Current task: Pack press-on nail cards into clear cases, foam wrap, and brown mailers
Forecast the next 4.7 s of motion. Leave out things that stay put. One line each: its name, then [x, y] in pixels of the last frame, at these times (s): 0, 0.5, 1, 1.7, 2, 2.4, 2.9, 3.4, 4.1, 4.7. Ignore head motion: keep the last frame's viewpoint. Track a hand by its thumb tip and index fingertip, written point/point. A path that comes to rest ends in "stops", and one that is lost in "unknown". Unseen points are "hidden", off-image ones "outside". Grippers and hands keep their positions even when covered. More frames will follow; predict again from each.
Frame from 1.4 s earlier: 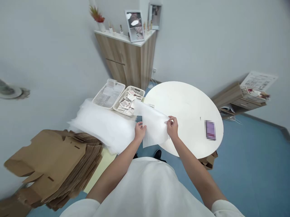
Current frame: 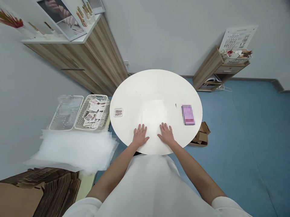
white foam wrap sheet: [153, 119] [153, 119] [153, 119] [153, 119] [153, 119] [153, 119] [153, 119] [155, 123] [156, 126] [153, 125]
clear case of press-on nails: [118, 113] [118, 113] [118, 113] [138, 119] [153, 130] [155, 136] [154, 137] [153, 138] [153, 144] hidden
left hand: [149, 137]/[148, 128] [149, 135]/[147, 124] [116, 120]/[111, 114] [133, 127]/[133, 119] [146, 137]/[148, 129] [149, 145]/[150, 136] [150, 147]/[153, 137] [150, 147]/[153, 137] [147, 147]/[152, 143] [148, 137]/[149, 139]
right hand: [159, 134]/[160, 125] [157, 130]/[159, 122] [125, 120]/[128, 114] [143, 126]/[143, 120] [159, 134]/[158, 130] [162, 140]/[158, 137] [157, 146]/[154, 138] [158, 142]/[154, 137] [159, 149]/[155, 143] [158, 136]/[156, 133]

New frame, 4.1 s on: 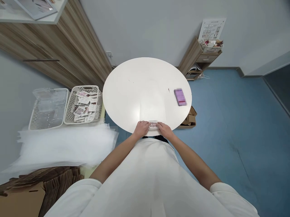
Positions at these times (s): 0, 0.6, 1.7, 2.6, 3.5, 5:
white foam wrap sheet: [152, 112] [150, 111] [149, 111] [149, 114] [149, 113] [147, 114]
left hand: [148, 129]/[152, 125] [148, 120]/[149, 122] [151, 124]/[152, 116] [144, 120]/[145, 119] [150, 129]/[152, 120] [145, 127]/[136, 121]
right hand: [159, 129]/[155, 125] [157, 118]/[155, 116] [155, 126]/[152, 118] [154, 120]/[154, 117] [157, 119]/[160, 115] [154, 121]/[153, 114]

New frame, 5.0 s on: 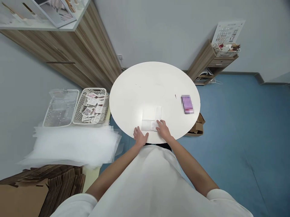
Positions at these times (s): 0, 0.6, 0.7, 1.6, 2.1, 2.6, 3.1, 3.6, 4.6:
white foam wrap sheet: [151, 120] [148, 121] [148, 121] [151, 120] [152, 125] [151, 123] [151, 122] [151, 122] [135, 116]
left hand: [148, 134]/[140, 126] [145, 129]/[143, 130] [146, 128]/[145, 130] [151, 133]/[153, 126] [153, 140]/[153, 125] [149, 130]/[148, 126] [148, 125]/[145, 120] [145, 126]/[143, 123] [132, 121]/[128, 116]
right hand: [158, 128]/[157, 121] [154, 130]/[153, 123] [154, 131]/[153, 123] [156, 129]/[154, 123] [155, 137]/[151, 126] [153, 125]/[153, 126] [155, 123]/[156, 119] [160, 127]/[159, 121] [139, 120]/[139, 116]

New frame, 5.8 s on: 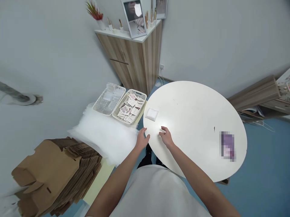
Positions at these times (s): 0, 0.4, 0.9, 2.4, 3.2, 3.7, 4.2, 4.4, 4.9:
brown cardboard mailer box: [47, 172] [47, 172] [47, 172] [48, 171] [132, 145] [183, 142] [186, 138] [186, 138] [181, 136]
left hand: [149, 135]/[147, 128] [148, 162]/[146, 154] [88, 175]/[85, 168] [54, 202]/[62, 195] [113, 165]/[111, 154] [161, 148]/[160, 146] [171, 147]/[163, 134] [174, 157]/[176, 147] [167, 147]/[172, 145]
right hand: [161, 133]/[161, 127] [152, 145]/[151, 142] [106, 160]/[106, 153] [63, 173]/[70, 153] [159, 157]/[158, 143] [206, 160]/[201, 156] [203, 154]/[208, 146] [200, 143]/[202, 136] [195, 138]/[193, 134]

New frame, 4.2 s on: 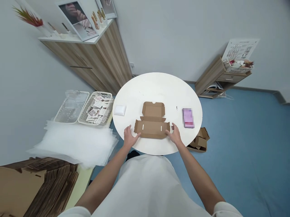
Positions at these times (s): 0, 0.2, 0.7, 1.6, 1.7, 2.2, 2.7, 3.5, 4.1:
brown cardboard mailer box: [153, 122] [153, 123] [149, 122] [150, 123] [149, 122] [147, 123] [146, 123] [144, 125] [144, 124]
left hand: [139, 134]/[131, 126] [143, 142]/[144, 133] [137, 136]/[143, 132] [141, 136]/[146, 122] [141, 136]/[145, 122] [131, 133]/[130, 124] [132, 131]/[133, 126] [132, 131]/[133, 128] [136, 141]/[137, 123]
right hand: [167, 131]/[172, 124] [164, 123]/[166, 117] [161, 121]/[159, 118] [151, 137]/[155, 124] [150, 140]/[154, 124] [150, 138]/[153, 123] [148, 139]/[151, 125] [146, 144]/[147, 127] [148, 142]/[148, 125]

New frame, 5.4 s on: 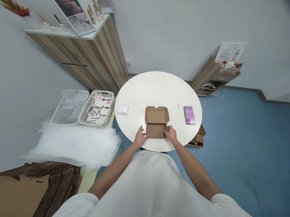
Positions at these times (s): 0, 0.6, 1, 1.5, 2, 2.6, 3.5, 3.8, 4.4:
white foam wrap sheet: [123, 109] [123, 109] [123, 109] [123, 109] [123, 109] [125, 116] [161, 122] stops
brown cardboard mailer box: [156, 123] [159, 121] [161, 115] stops
left hand: [148, 135]/[143, 126] [150, 133]/[148, 129] [153, 131]/[152, 123] [136, 127]/[133, 122] [119, 112]/[117, 109] [122, 119]/[123, 116] [157, 126]/[158, 120] [158, 128]/[159, 124] [148, 108]/[149, 110]
right hand: [166, 131]/[166, 129] [168, 130]/[169, 128] [171, 126]/[170, 124] [159, 125]/[160, 120] [129, 112]/[132, 110] [130, 118]/[131, 116] [166, 125]/[165, 123] [165, 125]/[163, 123] [177, 111]/[173, 112]

